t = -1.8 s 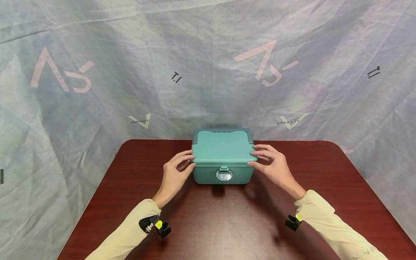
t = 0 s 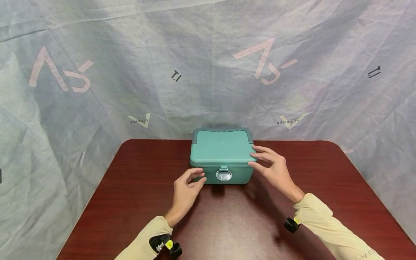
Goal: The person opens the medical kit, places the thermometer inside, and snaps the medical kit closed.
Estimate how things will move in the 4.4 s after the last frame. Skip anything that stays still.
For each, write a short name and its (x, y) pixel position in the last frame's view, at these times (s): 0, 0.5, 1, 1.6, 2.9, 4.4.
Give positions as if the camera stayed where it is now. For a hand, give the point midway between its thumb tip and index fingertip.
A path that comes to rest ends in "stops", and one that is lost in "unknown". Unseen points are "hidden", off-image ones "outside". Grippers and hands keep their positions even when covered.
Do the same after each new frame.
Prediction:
left hand: (205, 175) (212, 177) (218, 179) (219, 178) (220, 173) (221, 171)

